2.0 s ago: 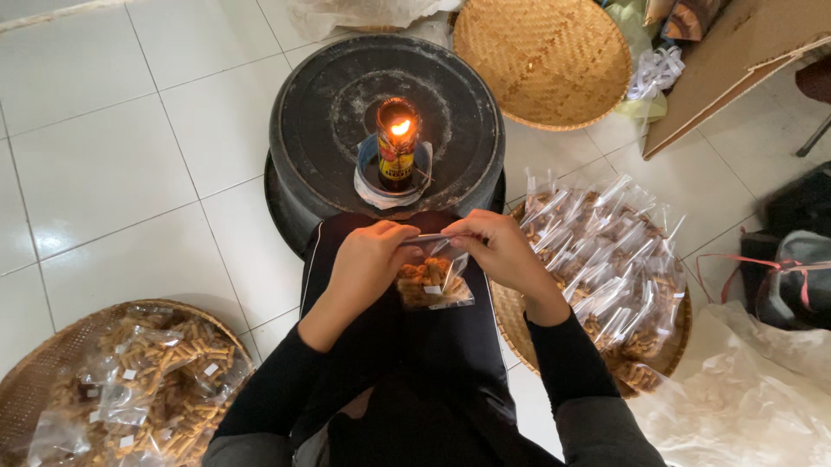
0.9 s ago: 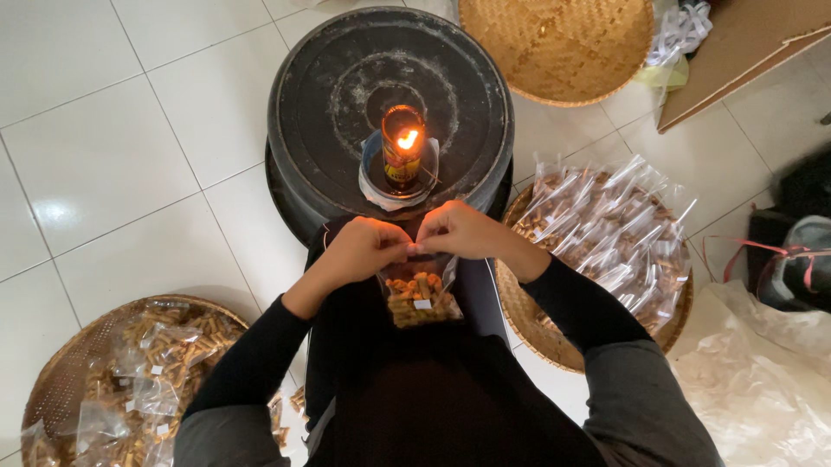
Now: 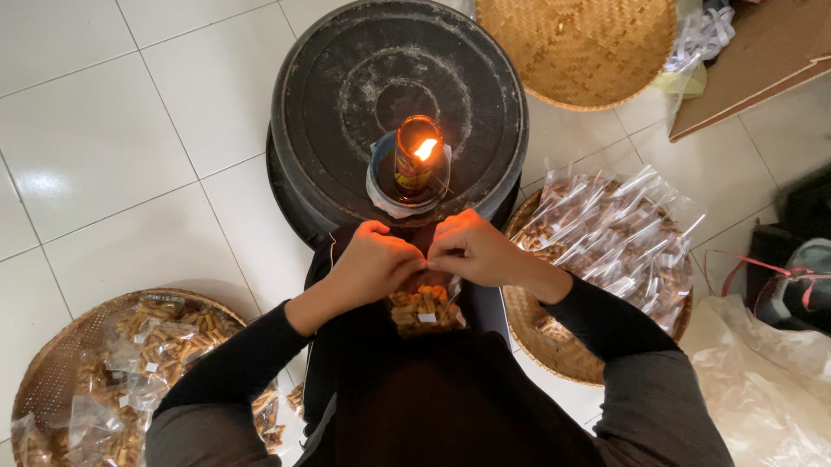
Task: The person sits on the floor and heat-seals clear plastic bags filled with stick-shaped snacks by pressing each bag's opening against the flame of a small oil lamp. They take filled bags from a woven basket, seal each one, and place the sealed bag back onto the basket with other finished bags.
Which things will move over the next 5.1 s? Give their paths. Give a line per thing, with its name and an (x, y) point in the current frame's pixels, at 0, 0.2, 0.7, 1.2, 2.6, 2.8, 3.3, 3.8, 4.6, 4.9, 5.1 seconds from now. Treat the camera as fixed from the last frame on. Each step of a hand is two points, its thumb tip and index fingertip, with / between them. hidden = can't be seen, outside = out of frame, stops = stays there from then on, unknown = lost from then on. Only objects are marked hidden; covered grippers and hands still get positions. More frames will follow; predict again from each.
clear plastic bag of stick snacks: (426, 302) (427, 298) (423, 303) (426, 303) (406, 242) (404, 239) (402, 236) (404, 233) (410, 233) stops
left hand: (421, 267)/(417, 266) (415, 268)/(415, 270) (382, 277)/(379, 278) (417, 273)/(417, 272) (397, 187)/(390, 187) (395, 181)/(387, 182) (395, 176)/(389, 176) (396, 173)/(391, 173) stops
right hand: (432, 266)/(437, 263) (434, 266)/(440, 264) (435, 268)/(440, 266) (430, 269)/(437, 268) (428, 182)/(423, 182) (428, 178)/(423, 177) (430, 177)/(425, 173) (432, 174)/(425, 172) (441, 175)/(435, 171) stops

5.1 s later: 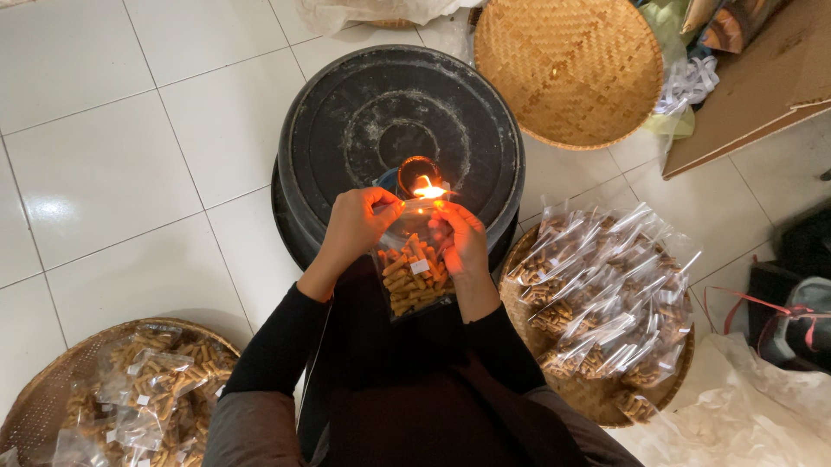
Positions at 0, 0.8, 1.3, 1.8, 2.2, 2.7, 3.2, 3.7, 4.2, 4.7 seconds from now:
clear plastic bag of stick snacks: (414, 263) (420, 258) (427, 258) (434, 257) (441, 255) (445, 253) (451, 253) (455, 254) stops
left hand: (399, 205)/(395, 204) (401, 204)/(397, 203) (401, 204)/(400, 199) (404, 208)/(392, 190) (406, 209)/(393, 187) (410, 207)/(396, 187) (417, 205)/(397, 188) (420, 206)/(398, 192) (423, 204)/(397, 199) (424, 205)/(398, 199)
right hand: (445, 208)/(440, 205) (455, 206)/(450, 202) (462, 204)/(458, 201) (470, 204)/(466, 201) (477, 203)/(473, 200) (482, 203)/(479, 200) (488, 204)/(486, 201) (495, 205)/(491, 202) stops

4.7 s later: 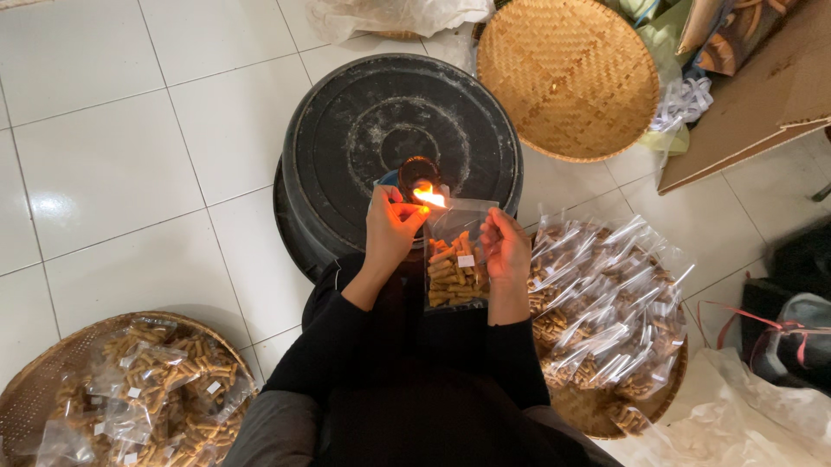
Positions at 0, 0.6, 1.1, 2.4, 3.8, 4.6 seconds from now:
clear plastic bag of stick snacks: (457, 257) (448, 254) (437, 255) (407, 258) (381, 295) (424, 264)
left hand: (423, 208)/(398, 201) (411, 208)/(385, 201) (395, 211)/(371, 208) (356, 222)/(330, 217) (345, 291)/(316, 309) (386, 214)/(371, 203)
right hand: (497, 213)/(495, 210) (487, 207)/(485, 204) (476, 205)/(472, 202) (440, 204)/(436, 203) (448, 273)/(449, 234) (453, 214)/(447, 215)

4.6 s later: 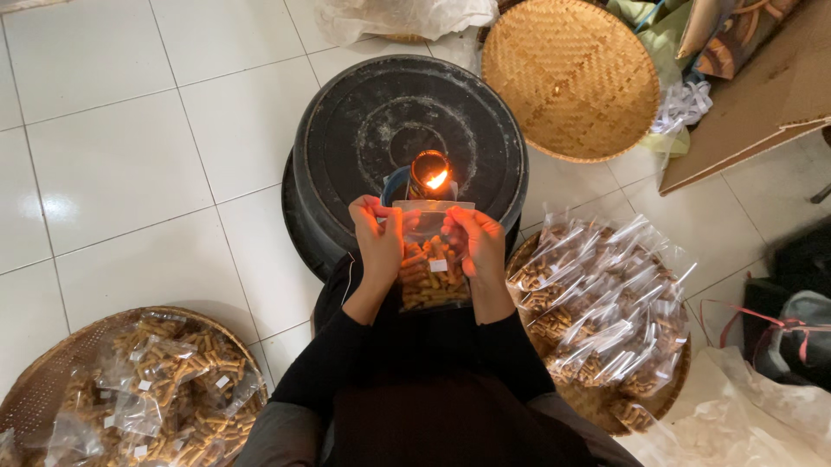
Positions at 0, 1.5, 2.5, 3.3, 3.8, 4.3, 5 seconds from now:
clear plastic bag of stick snacks: (431, 259) (449, 246) (455, 244) (439, 244) (424, 250) (418, 274) (419, 283)
left hand: (395, 210)/(381, 199) (407, 206)/(389, 194) (414, 203)/(396, 189) (393, 203)/(374, 193) (376, 210)/(356, 202) (397, 255)/(378, 216) (348, 248)/(367, 211)
right hand: (460, 211)/(454, 212) (472, 199)/(466, 203) (478, 196)/(474, 201) (460, 194)/(454, 196) (440, 198)/(437, 201) (436, 232)/(434, 233) (444, 250)/(441, 248)

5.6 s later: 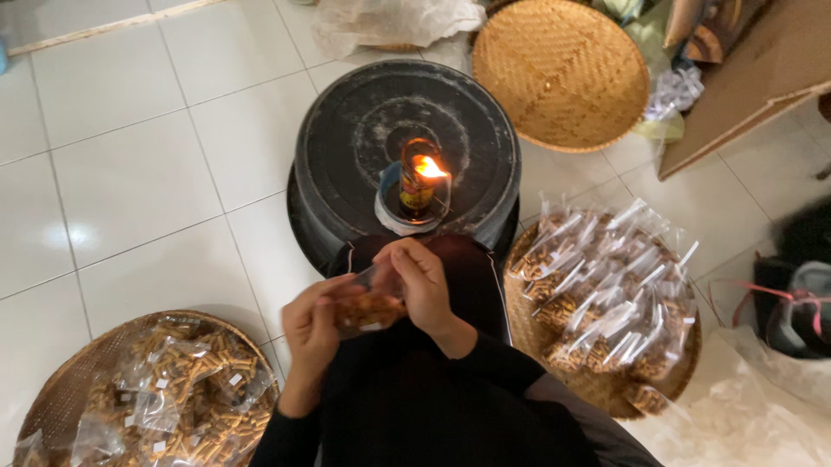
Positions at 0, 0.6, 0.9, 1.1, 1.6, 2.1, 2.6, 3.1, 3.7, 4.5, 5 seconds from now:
clear plastic bag of stick snacks: (366, 304) (209, 358) (204, 362) (188, 363) stops
clear plastic bag of stick snacks: hidden (574, 333) (578, 348) (578, 347) (598, 307) (427, 314) (436, 326) (436, 319) (436, 339) (440, 297) (439, 290)
left hand: (324, 291)/(347, 279) (197, 352)/(203, 351) (230, 374)/(231, 374) (242, 335)/(239, 334) (408, 281)/(386, 250) (397, 283)/(432, 282) (404, 298)/(403, 258) (411, 278)/(392, 241) (446, 314)/(428, 301) (416, 270)/(415, 261) (416, 280)/(418, 256)
right hand: (398, 250)/(377, 257) (583, 289)/(583, 290) (599, 334)/(606, 336) (589, 327)/(595, 329) (604, 310)/(606, 313) (486, 311)/(474, 281) (466, 278)/(425, 247) (457, 261)/(411, 239) (439, 264)/(385, 266) (476, 255)/(467, 250) (478, 269)/(473, 252)

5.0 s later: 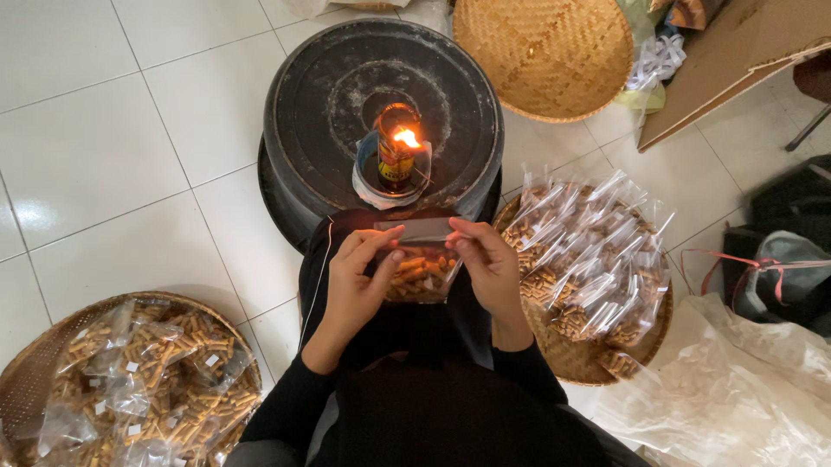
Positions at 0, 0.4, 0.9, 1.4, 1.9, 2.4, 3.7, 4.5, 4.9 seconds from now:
clear plastic bag of stick snacks: (419, 265) (418, 273) (419, 276) (433, 275) (428, 287) (430, 288) (429, 296) (415, 262) (414, 251)
left hand: (396, 255)/(397, 230) (393, 256)/(400, 239) (393, 260)/(398, 241) (418, 246)/(412, 238) (423, 257)/(420, 252) (424, 257)/(421, 256) (428, 272)/(420, 271) (398, 215)/(396, 219) (403, 193)/(402, 190)
right hand: (459, 243)/(454, 225) (457, 243)/(457, 232) (451, 250)/(445, 242) (450, 242)/(447, 239) (440, 255)/(439, 250) (437, 255)/(438, 258) (436, 266)/(440, 268) (438, 204)/(438, 212) (425, 184)/(421, 195)

